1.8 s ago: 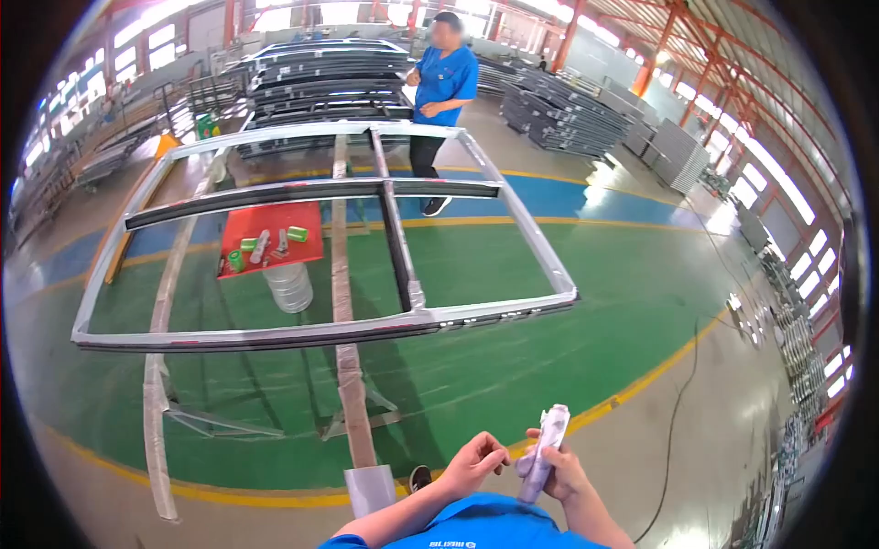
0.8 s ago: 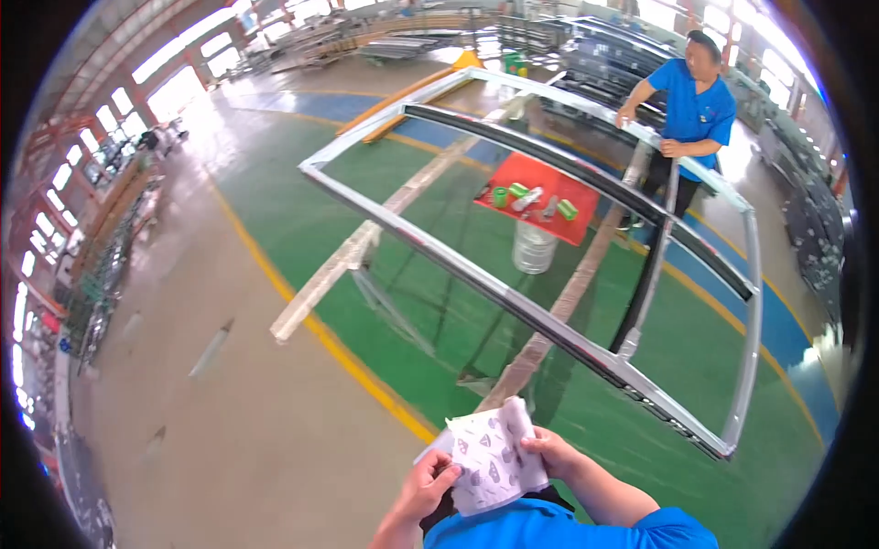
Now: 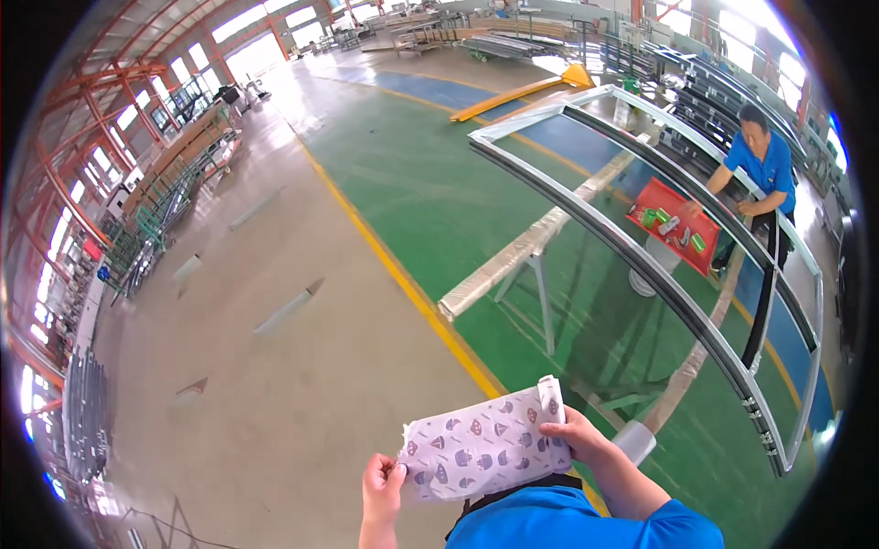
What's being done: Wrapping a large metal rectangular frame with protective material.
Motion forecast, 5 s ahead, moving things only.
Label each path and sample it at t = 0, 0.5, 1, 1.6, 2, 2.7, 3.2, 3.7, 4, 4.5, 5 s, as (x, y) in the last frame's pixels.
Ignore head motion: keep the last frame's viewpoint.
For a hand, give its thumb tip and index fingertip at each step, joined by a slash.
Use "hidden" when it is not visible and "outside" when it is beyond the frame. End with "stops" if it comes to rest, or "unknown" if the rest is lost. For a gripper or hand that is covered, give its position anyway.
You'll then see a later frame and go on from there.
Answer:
roll of white patterned protective wrap: (552, 419) (424, 328) (397, 237) (425, 172) (460, 135) (532, 114) (560, 140) (554, 153) (550, 138) (571, 141) (577, 144)
left hand: (402, 466)/(396, 468) (309, 386)/(305, 391) (303, 282)/(299, 285) (360, 153)/(359, 155) (395, 117)/(392, 120) (527, 78)/(526, 77) (591, 116)/(594, 118) (568, 140)/(571, 147) (562, 130)/(562, 138) (565, 135)/(570, 143) (566, 134)/(569, 142)
right hand: (540, 428)/(534, 410) (415, 337)/(414, 335) (385, 240)/(390, 241) (417, 171)/(426, 177) (449, 134)/(463, 142) (535, 113)/(542, 123) (565, 140)/(567, 149) (556, 154)/(554, 159) (562, 142)/(561, 151) (576, 138)/(575, 138) (571, 118)/(577, 133)

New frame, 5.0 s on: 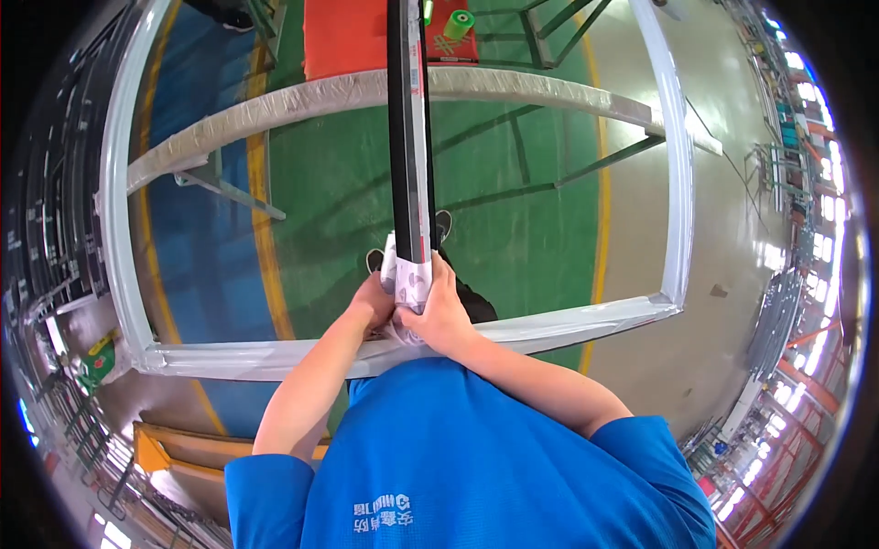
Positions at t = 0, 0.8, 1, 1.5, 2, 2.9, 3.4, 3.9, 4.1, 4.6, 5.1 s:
roll of white patterned protective wrap: (390, 264) (461, 284) (476, 287) (436, 259) (420, 270) (403, 224) (451, 199) (370, 213) (361, 191) (393, 160) (435, 149)
left hand: (405, 297)/(396, 283) (470, 351)/(449, 309) (467, 350)/(462, 317) (418, 255)/(431, 262) (417, 243)/(433, 259) (406, 190)/(414, 198) (424, 170)/(416, 160) (371, 208)/(385, 210) (362, 204)/(366, 192) (419, 190)/(383, 153) (356, 159)/(364, 152)
right hand: (403, 311)/(439, 251) (438, 305)/(435, 280) (456, 280)/(451, 266) (422, 255)/(414, 246) (429, 243)/(424, 241) (396, 301)/(410, 249) (443, 215)/(462, 201) (382, 205)/(377, 206) (415, 176)/(413, 176) (433, 174)/(423, 169) (430, 168)/(444, 156)

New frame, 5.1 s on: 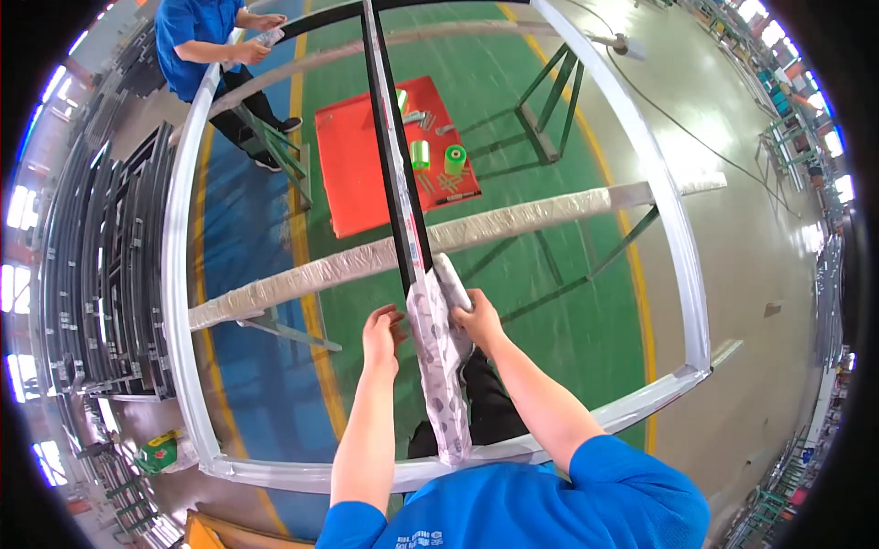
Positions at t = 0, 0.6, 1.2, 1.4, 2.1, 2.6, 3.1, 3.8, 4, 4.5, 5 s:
roll of white patterned protective wrap: (455, 292) (396, 306) (428, 241) (453, 232) (439, 235) (384, 265) (377, 255) (364, 210) (372, 198) (421, 180) hidden
left hand: (388, 314)/(394, 305) (399, 295)/(406, 297) (440, 244)/(412, 217) (455, 247)/(448, 228) (414, 356)/(442, 362) (404, 351)/(433, 357) (361, 218)/(366, 229) (364, 211)/(372, 209) (384, 201)/(382, 197) (366, 196)/(373, 189) (384, 200)/(398, 207)
right hand: (452, 311)/(464, 296) (435, 297)/(435, 306) (426, 291)/(445, 262) (439, 283)/(453, 263) (431, 256)/(451, 257) (397, 245)/(382, 256) (390, 246)/(373, 264) (448, 247)/(434, 257) (436, 217)/(423, 228) (419, 206)/(426, 195) (386, 200)/(381, 204)

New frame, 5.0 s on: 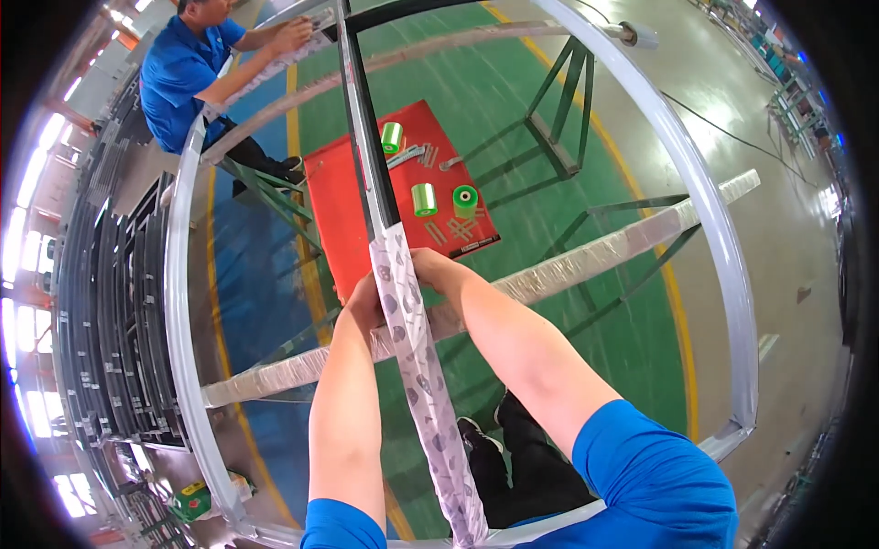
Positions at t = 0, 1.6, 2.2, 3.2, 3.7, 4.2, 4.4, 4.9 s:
roll of white patterned protective wrap: hidden (403, 234) (338, 200) (354, 158) (366, 153) (382, 157) (389, 181) (436, 194)
left hand: (387, 262)/(404, 269) (375, 214)/(393, 215) (335, 190)/(345, 194) (387, 171)/(359, 147) (392, 183)/(367, 151) (391, 196)/(375, 165) stops
right hand: (389, 262)/(385, 266) (396, 217)/(395, 244) (461, 239)/(467, 250) (568, 297)/(565, 293) (572, 305)/(569, 299) (401, 172)/(399, 168) (389, 159)/(386, 164) (448, 199)/(452, 201)

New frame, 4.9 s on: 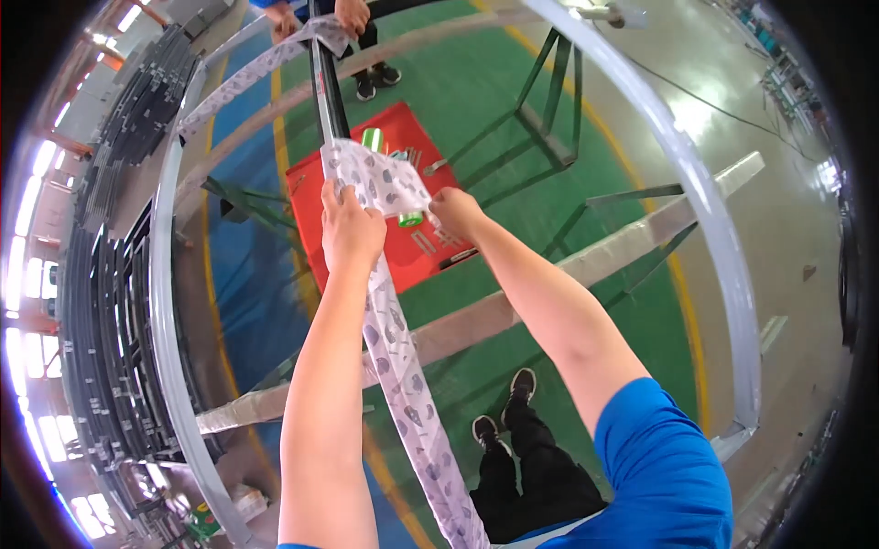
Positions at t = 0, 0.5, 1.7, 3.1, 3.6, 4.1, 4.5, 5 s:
left hand: (368, 210)/(350, 189) (456, 377)/(413, 329) (704, 266)/(676, 260) (696, 220)/(696, 250) (698, 228)/(694, 253) (690, 228)/(691, 252) (554, 208)/(542, 235) (462, 204)/(441, 232)
right hand: (432, 208)/(438, 209) (746, 442)/(748, 434) (766, 419)/(766, 422) (680, 56)/(677, 56) (630, 15)/(624, 18) outside/(545, 0) (500, 18)/(487, 25) (428, 149)/(411, 150)

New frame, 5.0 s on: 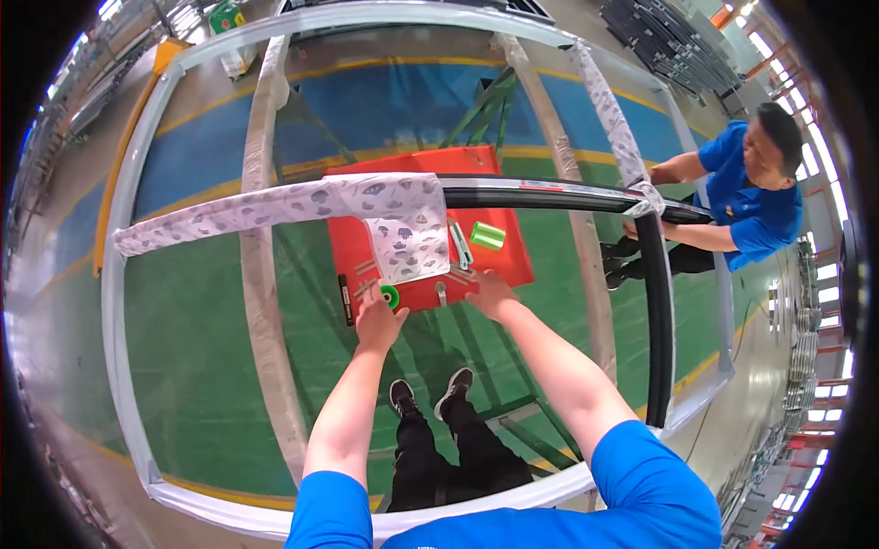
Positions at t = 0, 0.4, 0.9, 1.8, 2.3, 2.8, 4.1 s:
roll of white patterned protective wrap: (413, 270) (400, 274) (444, 298) (469, 297) (430, 176) (416, 143) (472, 217)
left hand: (401, 314)/(378, 288) (386, 309)/(367, 286) (403, 297)/(392, 289) (433, 314)/(423, 312) (387, 146)/(382, 139) (378, 149)/(381, 121) (452, 220)/(459, 211)
right hand: (467, 296)/(474, 279) (429, 281)/(428, 269) (473, 296)/(468, 280) (481, 285)/(482, 287) (434, 192)/(431, 187) (443, 160)/(415, 146) (447, 214)/(449, 203)

